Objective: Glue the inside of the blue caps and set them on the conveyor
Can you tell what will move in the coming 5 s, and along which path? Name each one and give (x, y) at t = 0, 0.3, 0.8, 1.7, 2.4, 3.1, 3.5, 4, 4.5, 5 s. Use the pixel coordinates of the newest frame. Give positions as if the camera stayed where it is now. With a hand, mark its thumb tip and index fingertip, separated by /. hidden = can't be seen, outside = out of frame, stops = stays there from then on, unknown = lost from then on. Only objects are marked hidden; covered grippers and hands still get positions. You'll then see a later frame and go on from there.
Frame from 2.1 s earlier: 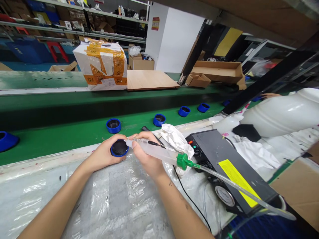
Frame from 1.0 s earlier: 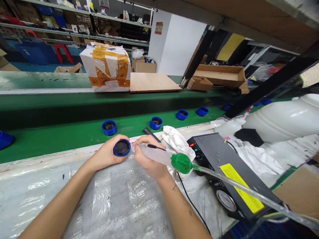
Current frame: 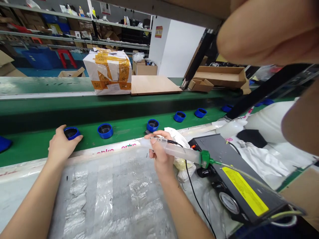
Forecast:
glue syringe with green adapter: (175, 151) (176, 151) (175, 150) (164, 151) (163, 153) (160, 152) (158, 154) (156, 157) (153, 160) (153, 161)
blue cap with black interior: (62, 147) (27, 146) stops
blue cap with black interior: (105, 131) (105, 131) (110, 139) (123, 150) (124, 150) (123, 150) stops
right hand: (152, 138)/(155, 135) (152, 138)/(155, 136) (150, 138)/(152, 137) (140, 144)/(142, 143) (139, 147)/(139, 147) (136, 150)/(136, 151) (133, 152)/(133, 153) (130, 154)/(129, 155) (128, 155)/(128, 154) (127, 153)/(127, 151)

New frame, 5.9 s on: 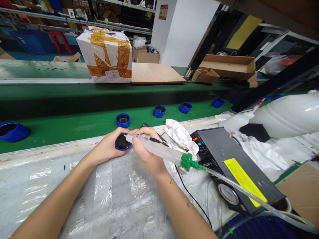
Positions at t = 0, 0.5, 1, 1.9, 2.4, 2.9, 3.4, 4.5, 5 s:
glue syringe with green adapter: (160, 150) (164, 146) (163, 147) (180, 140) (179, 139) (173, 141) (163, 144) (158, 148) (155, 151)
blue cap with black interior: (123, 142) (124, 142) (123, 141) (107, 132) (70, 119) (17, 126) stops
blue cap with black interior: (123, 120) (123, 120) (123, 120) (123, 120) (123, 120) (117, 135) (115, 138) stops
left hand: (130, 148)/(131, 135) (130, 148)/(130, 134) (130, 147)/(130, 134) (118, 141)/(115, 124) (89, 119)/(73, 107) (122, 140)/(121, 128) (122, 145)/(125, 133) stops
right hand: (134, 138)/(135, 135) (138, 134)/(139, 132) (138, 136)/(138, 134) (154, 127)/(157, 121) (156, 125)/(159, 122) (148, 130)/(151, 127) (139, 137)/(139, 135) (134, 143)/(133, 143) (129, 146)/(128, 145)

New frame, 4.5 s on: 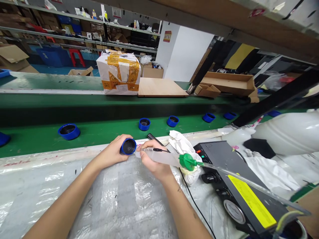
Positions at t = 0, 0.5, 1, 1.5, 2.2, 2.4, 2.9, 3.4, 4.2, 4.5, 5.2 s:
right hand: (142, 151)/(140, 151) (138, 154)/(136, 153) (138, 152)/(136, 151) (136, 152)/(135, 150) (136, 151)/(137, 148) (136, 150)/(138, 147) (138, 149)/(139, 145) (140, 147)/(142, 143) (144, 144)/(145, 142) (145, 144)/(145, 143) (145, 145)/(145, 146)

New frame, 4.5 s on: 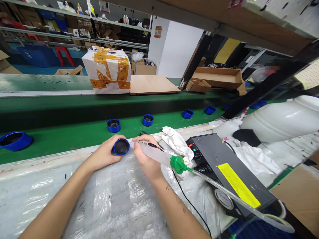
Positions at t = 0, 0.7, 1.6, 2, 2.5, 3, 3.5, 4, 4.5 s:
glue syringe with green adapter: (156, 154) (156, 152) (168, 148) (165, 148) (159, 151) (157, 153) (156, 153) (154, 154) (153, 154)
blue cap with black interior: (121, 147) (121, 147) (51, 134) stops
blue cap with black interior: (114, 125) (114, 125) (114, 125) (114, 138) (118, 145) stops
left hand: (122, 154)/(126, 141) (123, 153)/(126, 141) (98, 131)/(92, 121) (120, 144)/(117, 143) (122, 151)/(127, 139) stops
right hand: (135, 143)/(136, 142) (136, 144)/(136, 144) (147, 136)/(149, 134) (145, 137)/(147, 135) (139, 141)/(140, 140) (136, 144)/(137, 143) (135, 147)/(135, 146) (133, 148)/(133, 147) (132, 149)/(131, 149)

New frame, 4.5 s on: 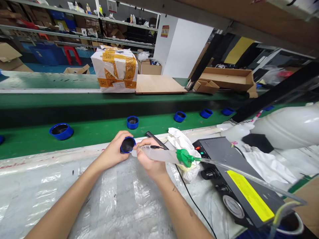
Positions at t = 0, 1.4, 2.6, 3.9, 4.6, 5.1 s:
glue syringe with green adapter: (160, 155) (160, 156) (165, 156) (166, 154) (170, 148) (179, 147)
blue cap with black interior: (128, 145) (132, 148) (134, 149) (135, 148) (131, 145) (68, 125)
left hand: (126, 152)/(133, 138) (130, 154)/(137, 143) (127, 155)/(137, 143) (129, 154)/(135, 142) (131, 151)/(134, 139) (88, 125)/(69, 120)
right hand: (139, 149)/(138, 149) (136, 148)/(136, 147) (140, 145)/(143, 143) (144, 143)/(145, 142) (148, 138)/(151, 134) (160, 133)/(162, 131)

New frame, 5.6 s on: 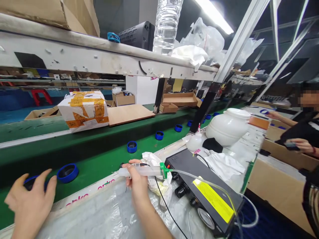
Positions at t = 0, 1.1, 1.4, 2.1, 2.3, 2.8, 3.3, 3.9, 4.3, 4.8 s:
glue syringe with green adapter: (145, 171) (134, 181) (134, 182) (133, 182) (132, 182) (131, 184) (128, 186) (127, 190) stops
blue cap with black interior: (68, 173) (90, 189) (90, 188) (89, 189) (89, 189) (89, 191) (89, 191) stops
right hand: (129, 164)/(130, 162) (112, 178)/(116, 177) (113, 178)/(115, 178) (112, 181)/(114, 180) (111, 183)/(112, 182) (108, 186)/(108, 185) (105, 188)/(105, 188) (102, 191)/(101, 189) stops

